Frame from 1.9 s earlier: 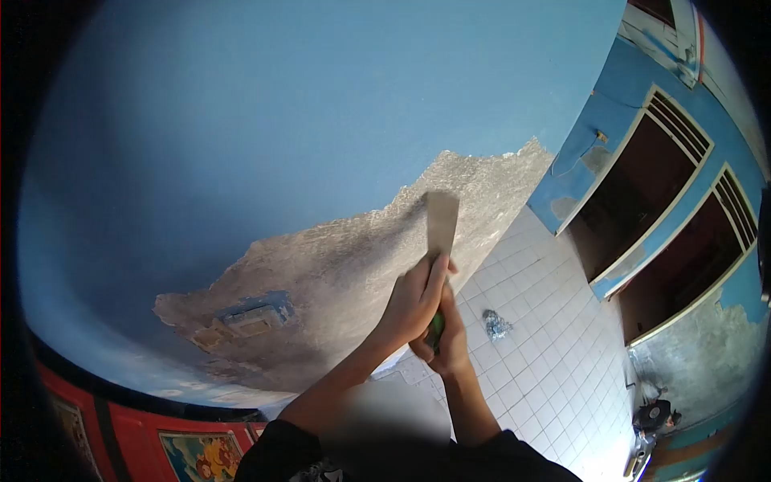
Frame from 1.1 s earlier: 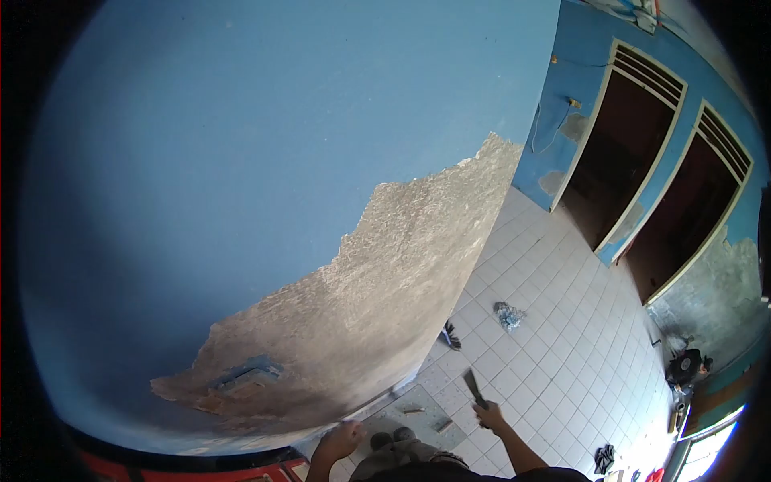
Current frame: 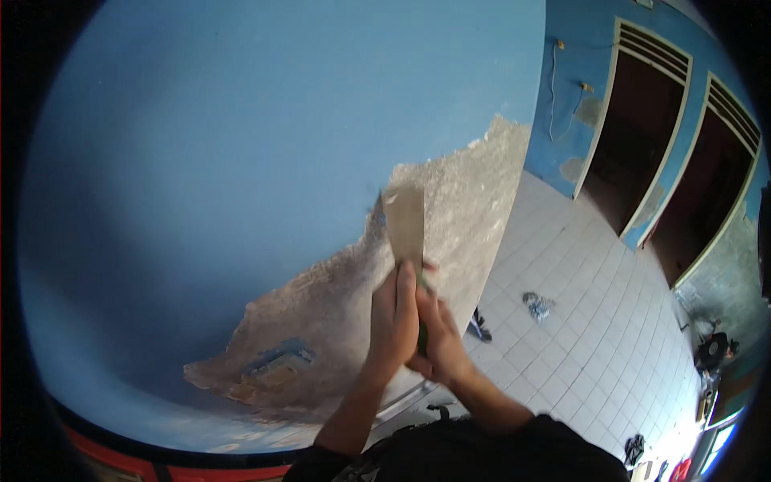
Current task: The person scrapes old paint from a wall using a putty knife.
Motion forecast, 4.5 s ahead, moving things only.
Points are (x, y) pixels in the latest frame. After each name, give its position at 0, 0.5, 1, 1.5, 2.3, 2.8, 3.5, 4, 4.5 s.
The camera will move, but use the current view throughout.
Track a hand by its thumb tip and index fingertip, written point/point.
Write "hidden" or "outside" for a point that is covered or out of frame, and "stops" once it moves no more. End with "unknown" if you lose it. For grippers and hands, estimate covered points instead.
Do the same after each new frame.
green-handled putty knife: (411, 258) (412, 261) (432, 247) (419, 275) (416, 265) (407, 293) (395, 292) (387, 305) (398, 320)
left hand: (408, 266)/(431, 273) (411, 267)/(436, 276) (432, 261)/(458, 267) (417, 284)/(442, 290) (414, 273)/(448, 275) (403, 302)/(431, 302) (392, 300)/(418, 304) (382, 314)/(413, 317) (396, 329)/(419, 328)
right hand: (427, 291)/(409, 306) (427, 296)/(408, 315) (447, 282)/(419, 300) (435, 303)/(416, 316) (437, 299)/(414, 316) (422, 324)/(410, 345) (410, 325)/(396, 339) (402, 333)/(389, 351) (413, 344)/(394, 344)

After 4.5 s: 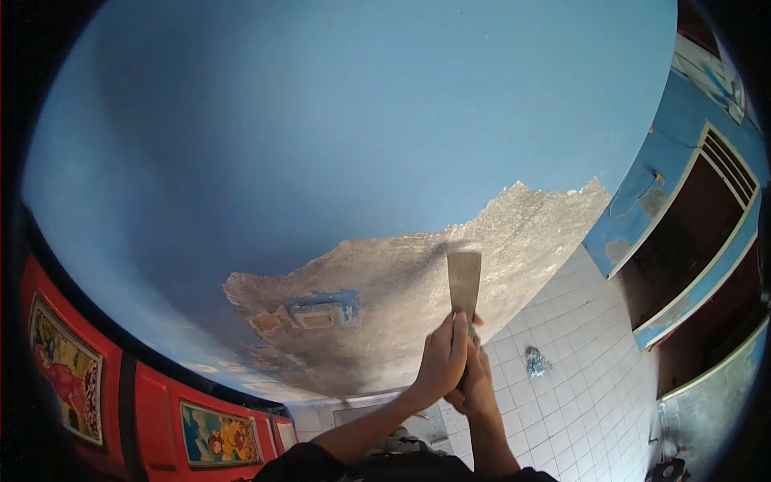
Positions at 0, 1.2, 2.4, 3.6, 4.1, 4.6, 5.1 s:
green-handled putty knife: (464, 310) (478, 291) (492, 283) hidden (422, 415) (451, 415) (404, 361)
left hand: (463, 315)/(478, 323) (474, 302)/(487, 311) (491, 288)/(504, 303) (450, 431)/(467, 415) (375, 413)/(371, 402) (388, 407)/(385, 402) (408, 371)/(417, 365)
right hand: (469, 334)/(447, 330) (482, 321)/(455, 319) (504, 306)/(475, 307) (441, 443)/(452, 442) (420, 423)/(429, 427) (451, 424)/(452, 429) (425, 390)/(417, 375)

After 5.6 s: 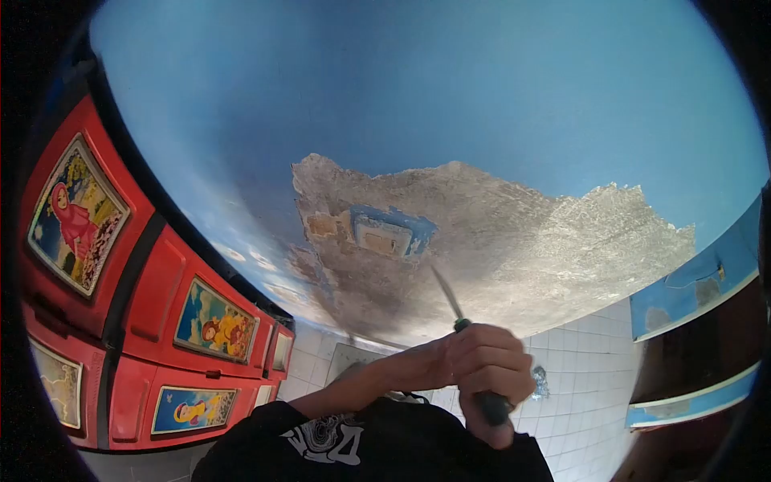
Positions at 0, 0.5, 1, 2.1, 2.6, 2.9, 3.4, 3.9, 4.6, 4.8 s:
green-handled putty knife: (460, 318) (439, 251) (438, 247) (400, 238) (417, 266) (420, 264) (413, 267) (422, 251) (407, 246) (402, 242)
left hand: (466, 331)/(485, 348) (416, 307)/(436, 322) (400, 325)/(399, 344) (371, 321)/(374, 335) (366, 325)/(370, 338) (364, 326)/(369, 340) (360, 329)/(365, 341) (359, 329)/(364, 343) (355, 329)/(360, 342) (352, 328)/(357, 339)
right hand: (493, 434)/(458, 382) (451, 344)/(441, 339) (422, 340)/(432, 308) (335, 349)/(380, 320) (360, 365)/(401, 341) (366, 372)/(404, 344) (418, 370)/(386, 326) (406, 375)/(413, 329) (375, 321)/(411, 318) (391, 348)/(415, 317)

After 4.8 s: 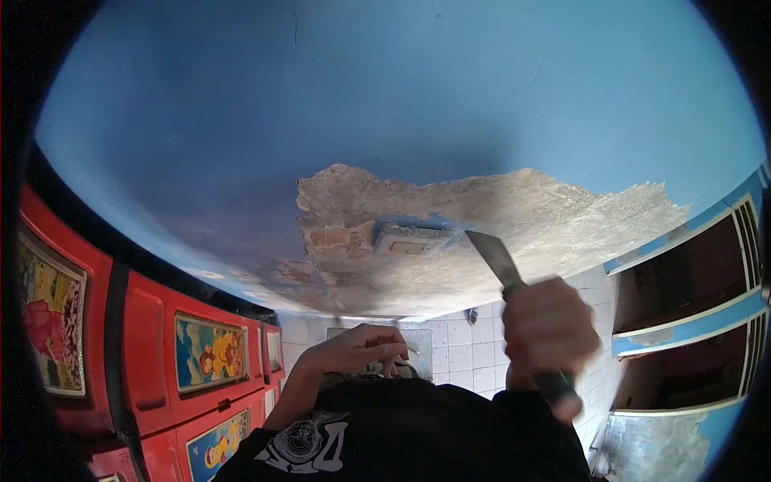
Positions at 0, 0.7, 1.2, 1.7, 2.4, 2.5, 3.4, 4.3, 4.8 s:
green-handled putty knife: (513, 286) (492, 272) (455, 259) (482, 303) (348, 298) (331, 289) (371, 267) (372, 257) (373, 257)
left hand: (402, 350)/(405, 357) (400, 342)/(404, 351) (404, 342)/(408, 349) (409, 333)/(419, 341) (347, 297)/(385, 304) (330, 282)/(368, 293) (371, 255)/(396, 280) (371, 241)/(393, 273) (363, 239)/(392, 272)
right hand: (570, 412)/(533, 356) (509, 413)/(497, 373) (511, 391)/(468, 365) (480, 428)/(491, 411) (340, 413)/(343, 386) (335, 399)/(344, 382) (357, 309)/(379, 265) (369, 293)/(389, 249) (363, 305)/(381, 256)

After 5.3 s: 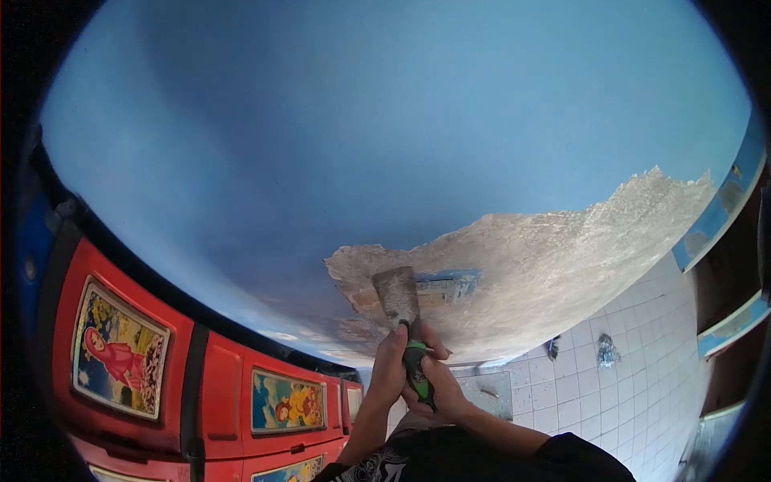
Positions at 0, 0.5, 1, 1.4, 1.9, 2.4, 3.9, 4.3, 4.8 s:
green-handled putty knife: (411, 331) (426, 335) (414, 310) (412, 324) (397, 311) (373, 295) (369, 333) (373, 314) (378, 317)
left hand: (396, 324)/(429, 337) (413, 334)/(432, 343) (401, 308)/(420, 319) (400, 320)/(420, 332) (382, 311)/(409, 325) (357, 292)/(390, 307) (349, 329)/(389, 341) (359, 315)/(395, 328) (356, 317)/(395, 323)
right hand: (426, 356)/(399, 359) (428, 361)/(413, 346) (422, 338)/(410, 322) (419, 348)/(410, 326) (407, 344)/(399, 346) (388, 330)/(379, 320) (384, 355)/(385, 354) (392, 340)/(395, 340) (398, 343)/(400, 342)

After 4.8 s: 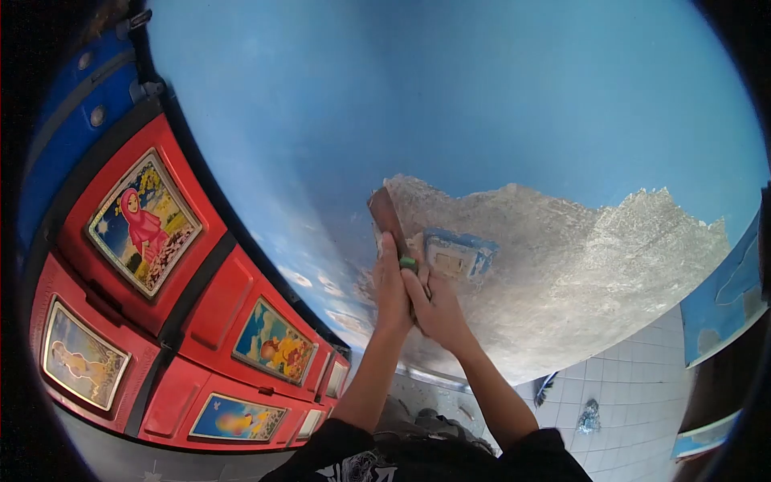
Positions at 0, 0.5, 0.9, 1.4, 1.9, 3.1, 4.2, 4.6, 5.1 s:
green-handled putty knife: (401, 247) (346, 218) (421, 309) (438, 291) (446, 256) (421, 246) (405, 243) (400, 238) (443, 300)
left hand: (384, 239)/(413, 258) (323, 211)/(352, 226) (414, 309)/(428, 317) (432, 286)/(437, 299) (437, 257)/(441, 276) (406, 253)/(417, 263) (393, 246)/(405, 257) (388, 240)/(400, 246) (402, 304)/(408, 299)
right hand: (410, 273)/(410, 281) (358, 243)/(361, 246) (421, 330)/(406, 324) (437, 304)/(420, 311) (440, 286)/(430, 295) (414, 276)/(404, 281) (403, 268)/(398, 276) (401, 262)/(399, 266) (434, 317)/(424, 337)

